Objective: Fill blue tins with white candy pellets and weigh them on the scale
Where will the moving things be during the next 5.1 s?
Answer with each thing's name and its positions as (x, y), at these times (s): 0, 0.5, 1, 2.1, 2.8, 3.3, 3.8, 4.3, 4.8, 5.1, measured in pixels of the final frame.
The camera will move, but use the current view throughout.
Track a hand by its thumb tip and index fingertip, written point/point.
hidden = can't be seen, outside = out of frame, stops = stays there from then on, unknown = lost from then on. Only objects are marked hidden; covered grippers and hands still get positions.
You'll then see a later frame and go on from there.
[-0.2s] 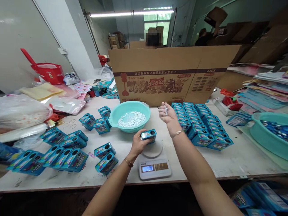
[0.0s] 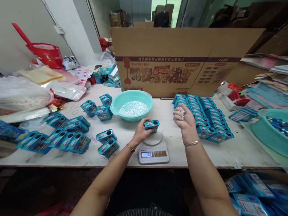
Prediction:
blue candy tin: (108, 148) (108, 148) (108, 148) (108, 148) (108, 148) (120, 143) (152, 127) (150, 126) (155, 126) (155, 125)
blue candy tin: (152, 126) (151, 128) (151, 126) (188, 122) (184, 122) stops
handful of white candy pellets: (182, 113) (185, 139) (175, 120) (221, 148) (195, 141) (183, 139) (189, 135) (175, 117) (164, 113) (159, 117)
left hand: (154, 132)/(149, 121) (153, 132)/(144, 118) (156, 130)/(147, 116) (185, 123)/(187, 122) (110, 139)/(102, 122) (118, 147)/(116, 135) (150, 134)/(143, 115) (152, 131)/(145, 114) (161, 130)/(157, 120) (158, 128)/(157, 123)
right hand: (179, 106)/(181, 107) (183, 131)/(186, 131) (174, 112)/(175, 113) (222, 142)/(222, 144) (192, 135)/(196, 135) (181, 132)/(183, 133) (187, 127)/(189, 129) (175, 109)/(175, 112) (165, 103)/(164, 108) (162, 106)/(162, 110)

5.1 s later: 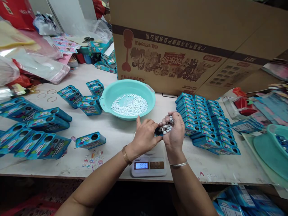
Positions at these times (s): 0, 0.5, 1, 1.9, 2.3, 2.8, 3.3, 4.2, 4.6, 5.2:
blue candy tin: (157, 131) (156, 131) (156, 131) (155, 133) (152, 134) (152, 134) (152, 134) (168, 135) (201, 137) (193, 138)
left hand: (161, 136)/(160, 129) (160, 136)/(160, 130) (160, 136)/(160, 131) (165, 141)/(163, 125) (136, 134)/(135, 127) (142, 138)/(144, 132) (149, 133)/(150, 131) (170, 139)/(174, 134) (200, 142)/(209, 127) (94, 142)/(88, 128)
right hand: (175, 111)/(171, 115) (173, 116)/(171, 120) (171, 118)/(169, 124) (193, 116)/(191, 127) (208, 138)/(207, 147) (202, 142)/(198, 151) (200, 142)/(195, 150) (219, 156)/(212, 164) (235, 168)/(229, 176) (137, 99)/(139, 108)

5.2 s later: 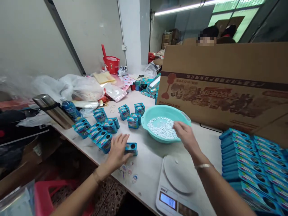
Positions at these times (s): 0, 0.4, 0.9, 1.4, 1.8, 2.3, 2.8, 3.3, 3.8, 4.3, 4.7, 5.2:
blue candy tin: (130, 149) (146, 152) (184, 168) (180, 167) (180, 167) (180, 167) (181, 165) (186, 166) (185, 166) (189, 167) (190, 168) (194, 171)
handful of white candy pellets: hidden hidden (159, 128) (173, 124) (178, 121) (195, 125) (213, 154) (200, 160) (205, 158) (224, 168) (239, 182) (253, 191)
left hand: (131, 150)/(130, 138) (146, 156)/(147, 149) (183, 178)/(183, 162) (172, 156)/(182, 159) (170, 154)/(172, 156) (151, 126)/(151, 126) (189, 178)/(185, 151) (193, 174)/(192, 163) (194, 176)/(190, 164) (200, 181)/(191, 157) (211, 181)/(203, 164) (170, 148)/(171, 139)
right hand: (173, 124)/(174, 132) (155, 133)/(160, 129) (155, 128)/(157, 129) (172, 117)/(172, 118) (177, 116)/(177, 117) (194, 116)/(195, 121) (214, 137)/(214, 146) (205, 146)/(204, 154) (207, 147)/(209, 155) (222, 158)/(228, 167) (237, 171)/(243, 180) (249, 180)/(257, 188)

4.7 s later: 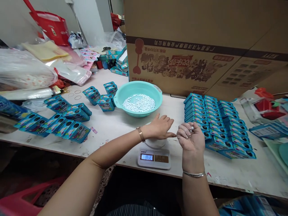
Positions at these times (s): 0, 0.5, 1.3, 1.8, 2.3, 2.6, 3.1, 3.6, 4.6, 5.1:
blue candy tin: (159, 129) (158, 129) (158, 129) (158, 129) (158, 129) (158, 129) (158, 129) (158, 129) (159, 130) (183, 100)
handful of white candy pellets: (191, 128) (199, 131) (194, 140) (187, 138) (187, 135) hidden hidden hidden hidden hidden
left hand: (175, 134)/(170, 125) (141, 118)/(142, 110) (133, 143)/(134, 135) (147, 132)/(150, 129) (157, 133)/(160, 126) (164, 128)/(164, 124) (176, 125)/(178, 126) (183, 126)/(179, 127) (159, 133)/(163, 117) (182, 101)/(189, 89)
right hand: (191, 121)/(193, 126) (197, 125)/(201, 129) (193, 131)/(195, 135) (186, 128)/(184, 133) (187, 125)/(183, 131) (173, 119)/(169, 129) (186, 116)/(174, 128) (193, 119)/(182, 133) (206, 139)/(205, 147) unknown

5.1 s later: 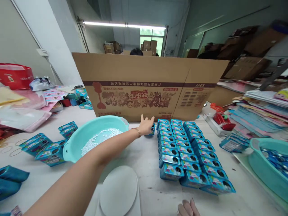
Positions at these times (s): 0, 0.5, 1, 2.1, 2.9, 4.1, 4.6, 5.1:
blue candy tin: (55, 147) (55, 147) (57, 149) (118, 186) (113, 184) (120, 180) stops
blue candy tin: (52, 156) (52, 156) (52, 160) (99, 206) (49, 204) (48, 213) stops
left hand: (150, 130)/(154, 117) (117, 127)/(112, 110) (54, 164)/(61, 142) (94, 212)/(115, 169) (56, 208)/(61, 192) (123, 191)/(111, 160) (66, 178)/(62, 158) (79, 169)/(79, 164)

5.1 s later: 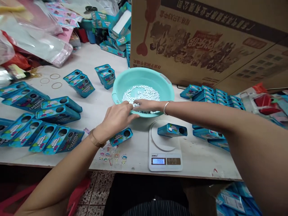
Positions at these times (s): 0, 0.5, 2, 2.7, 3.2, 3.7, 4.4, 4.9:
blue candy tin: (172, 130) (172, 130) (185, 134) (191, 139) (210, 147) (210, 147) hidden hidden
handful of white candy pellets: (135, 106) (153, 92) (202, 121) (215, 123) (217, 130) (208, 123) (199, 121) (202, 120)
left hand: (136, 115)/(132, 110) (149, 139)/(148, 132) (184, 136)/(181, 127) (183, 140)/(183, 121) (168, 142)/(168, 128) (185, 144)/(186, 128) (199, 131)/(196, 132) (206, 126)/(206, 128)
right hand: (131, 111)/(133, 108) (151, 82)/(150, 87) (211, 106)/(203, 112) (221, 107)/(220, 115) (221, 115)/(221, 123) (216, 107)/(212, 115) (203, 107)/(204, 117) (207, 109)/(212, 115)

